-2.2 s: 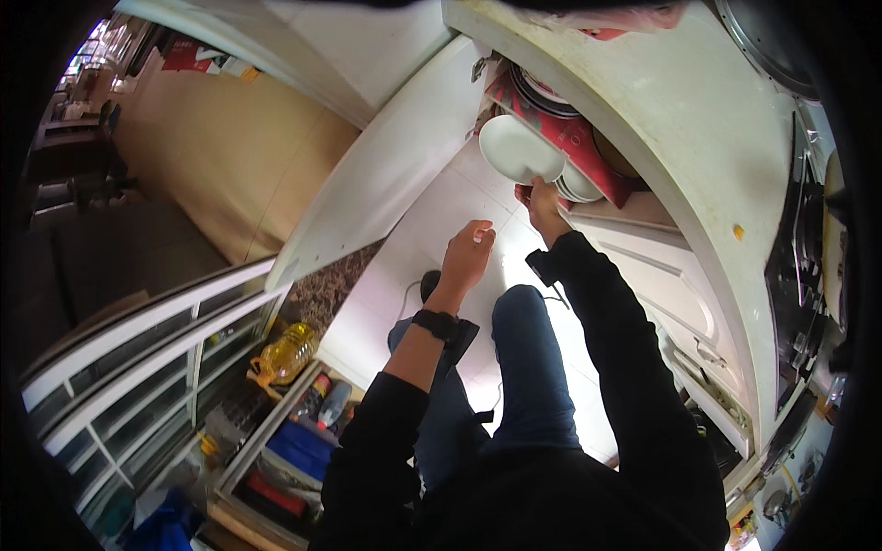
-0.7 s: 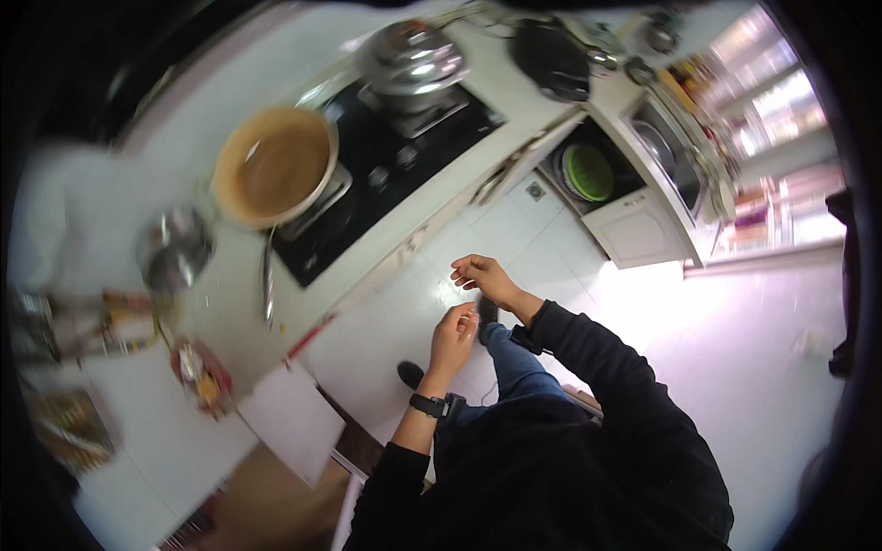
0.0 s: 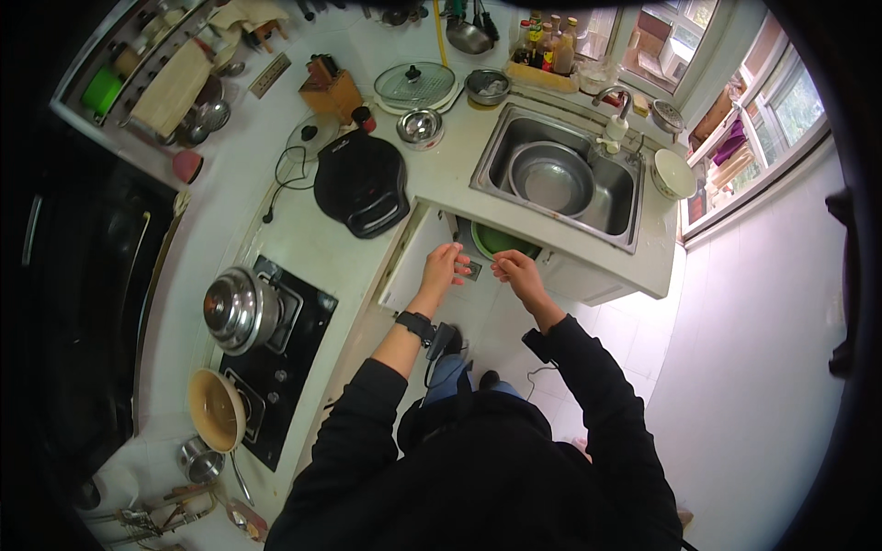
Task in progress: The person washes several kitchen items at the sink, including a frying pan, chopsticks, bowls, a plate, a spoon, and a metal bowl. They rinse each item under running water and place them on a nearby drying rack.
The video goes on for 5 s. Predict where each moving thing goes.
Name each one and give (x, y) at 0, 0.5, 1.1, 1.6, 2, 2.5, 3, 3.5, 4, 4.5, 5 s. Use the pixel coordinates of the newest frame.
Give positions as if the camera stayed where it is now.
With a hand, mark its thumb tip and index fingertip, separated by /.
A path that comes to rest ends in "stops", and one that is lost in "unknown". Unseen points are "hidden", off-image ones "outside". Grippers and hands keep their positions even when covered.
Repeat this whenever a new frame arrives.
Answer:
small steel bowl: (419, 127) (419, 127) (420, 132) (542, 142) (567, 140) (570, 140) (568, 147) (572, 156) (570, 147) (570, 135) (560, 146)
left hand: (456, 246)/(463, 250) (422, 152)/(430, 162) (410, 154)/(409, 168) (520, 159)/(519, 170) (544, 154)/(542, 164) (549, 156)/(550, 165) (540, 145)/(540, 157) (532, 160)/(534, 169) (542, 155)/(540, 161) (551, 166)/(554, 168) (537, 150)/(531, 154)
right hand: (499, 259)/(492, 259) (484, 169)/(480, 171) (490, 146)/(486, 150) (596, 155)/(591, 159) (591, 158)/(586, 163) (595, 166)/(596, 162) (574, 160)/(573, 169) (593, 169)/(583, 167) (592, 164)/(581, 161) (571, 165)/(569, 160) (587, 175)/(586, 173)

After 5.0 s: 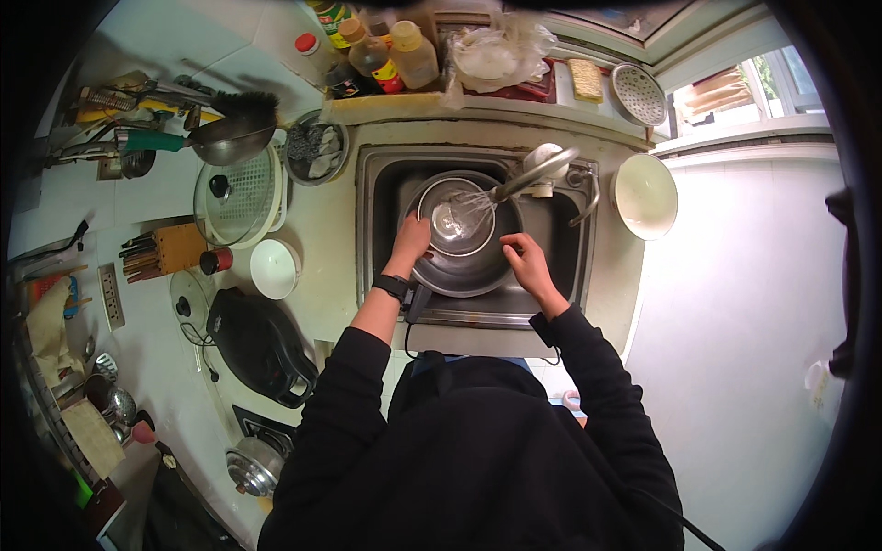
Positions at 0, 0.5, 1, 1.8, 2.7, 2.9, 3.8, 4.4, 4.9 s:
small steel bowl: (456, 216) (466, 208) (443, 223) (444, 267) (433, 312) (450, 319) (430, 511) (403, 517) hidden
left hand: (426, 221)/(421, 217) (447, 227)/(453, 224) (428, 249)/(429, 237) (406, 269)/(403, 243) (393, 314)/(389, 294) (411, 327)/(405, 308) (448, 517)/(454, 511) (432, 532)/(434, 527) (406, 521)/(407, 518)
right hand: (507, 247)/(505, 240) (529, 221)/(524, 215) (515, 189)/(506, 186) (491, 261)/(483, 234) (471, 310)/(463, 290) (489, 317)/(480, 300) (422, 508)/(422, 501) (406, 512)/(411, 512) (358, 488)/(363, 489)

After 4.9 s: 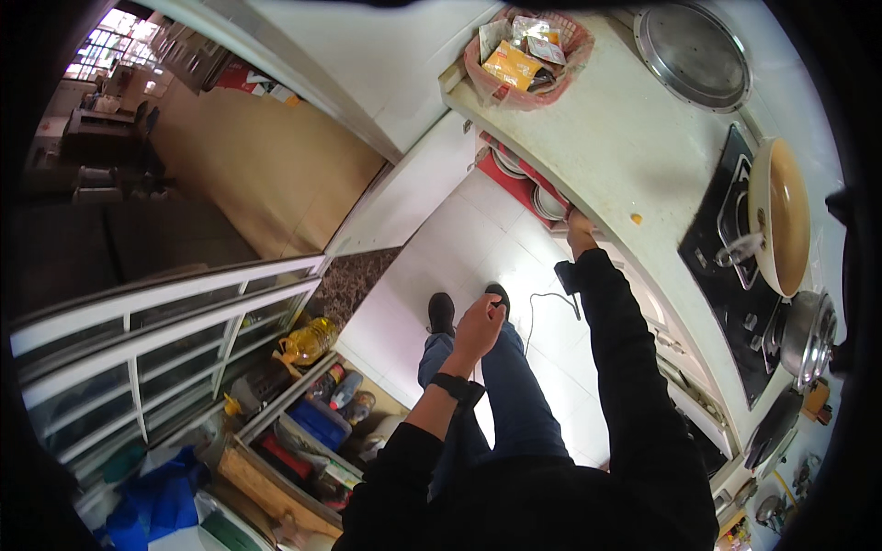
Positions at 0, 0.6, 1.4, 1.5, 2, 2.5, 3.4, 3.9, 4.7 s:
white ceramic bowl: (761, 461) (761, 461) (761, 461) (761, 461) (761, 461) (748, 470) (698, 535) (699, 542) (689, 534)
left hand: (503, 308)/(497, 300) (523, 315)/(517, 310) (697, 522)/(692, 516) (707, 520)/(702, 515) (748, 467)/(741, 463) (740, 463)/(735, 464) (697, 523)/(691, 523) (705, 526)/(697, 525) (701, 523)/(697, 517)
right hand: (573, 201)/(566, 207) (552, 243)/(547, 238) (677, 527)/(678, 521) (681, 531)/(683, 525) (701, 523)/(702, 519) (685, 536)/(686, 532) (671, 535)/(669, 533) (689, 537)/(686, 540) (674, 540)/(676, 534)

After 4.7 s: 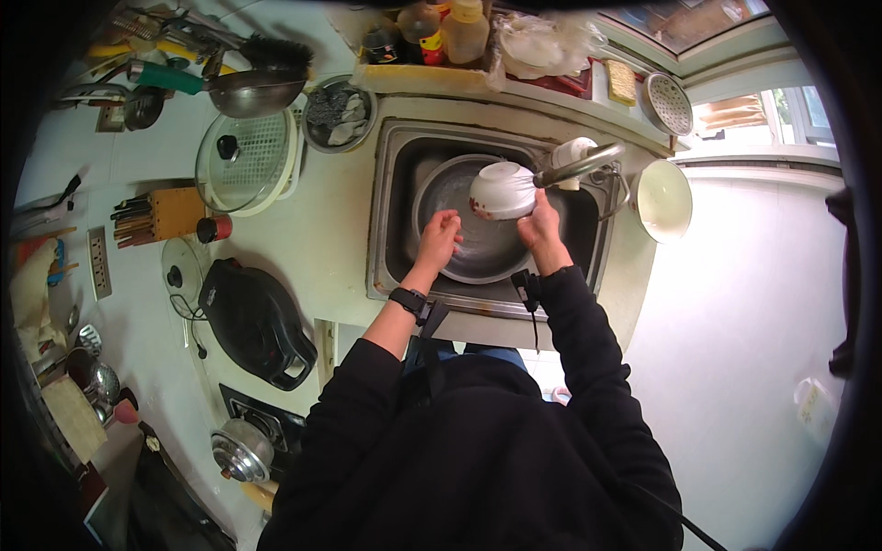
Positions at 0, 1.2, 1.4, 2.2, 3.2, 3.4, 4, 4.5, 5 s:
white ceramic bowl: (503, 191) (488, 218) (490, 222) (480, 224) (447, 285) (453, 277) (393, 407) (421, 520) (391, 523)
left hand: (457, 216)/(457, 214) (459, 222)/(466, 226) (460, 232)/(466, 229) (439, 232)/(436, 201) (417, 245)/(417, 226) (422, 247)/(424, 228) (395, 417)/(403, 408) (437, 513)/(439, 503) (426, 530)/(425, 523)
right hand: (539, 187)/(526, 181) (543, 188)/(535, 188) (541, 183)/(532, 185) (505, 220)/(501, 204) (506, 265)/(503, 238) (506, 269)/(502, 242) (420, 375)/(409, 357) (418, 502)/(411, 496) (390, 510)/(395, 509)

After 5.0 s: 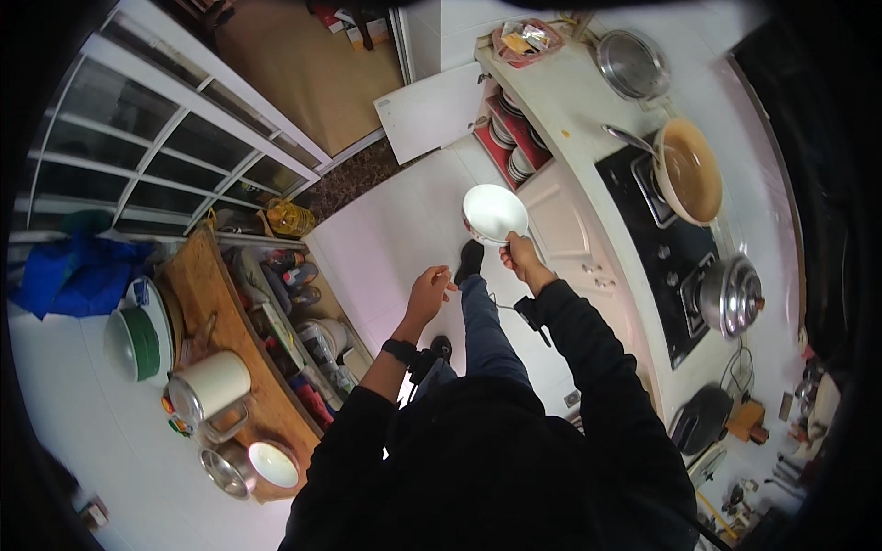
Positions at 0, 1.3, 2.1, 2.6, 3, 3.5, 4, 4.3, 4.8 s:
red-rimmed white bowl: (273, 464) (273, 464) (273, 464) (273, 464) (268, 444) (257, 450) stops
large steel mixing bowl: (227, 470) (227, 470) (227, 470) (227, 470) (227, 470) (228, 470) (320, 546) outside outside
white rice spoon: hidden hidden hidden (237, 467) (237, 467) (235, 467) (321, 545) outside outside
left hand: (446, 271)/(449, 270) (441, 158)/(442, 159) (357, 265)/(351, 266) (318, 455)/(323, 447) (299, 449)/(303, 447) (257, 474)/(264, 464) (354, 537)/(354, 526) (486, 535)/(481, 525) (534, 546)/(527, 538)
right hand: (507, 234)/(502, 244) (529, 129)/(529, 133) (344, 226)/(344, 232) (293, 409)/(296, 406) (284, 415)/(285, 408) (298, 417)/(305, 417) (339, 458)/(343, 458) (422, 523)/(421, 517) outside/(489, 548)

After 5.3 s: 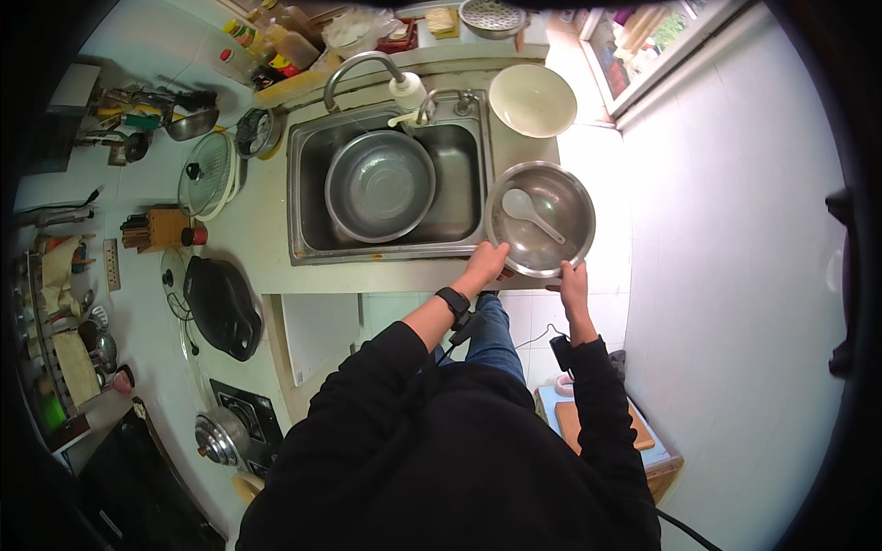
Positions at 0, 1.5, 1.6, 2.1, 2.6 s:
white faucet lever: (404, 118) (418, 125) (422, 124) (422, 124) hidden
left hand: (506, 247)/(506, 262) (333, 215)/(343, 214) (325, 219)/(335, 218) (344, 219)/(335, 217) (341, 213)/(336, 213)
right hand: (563, 262)/(564, 258) (418, 135)/(418, 140) (424, 152)/(430, 154) (446, 196)/(459, 188) (439, 190)/(451, 188)

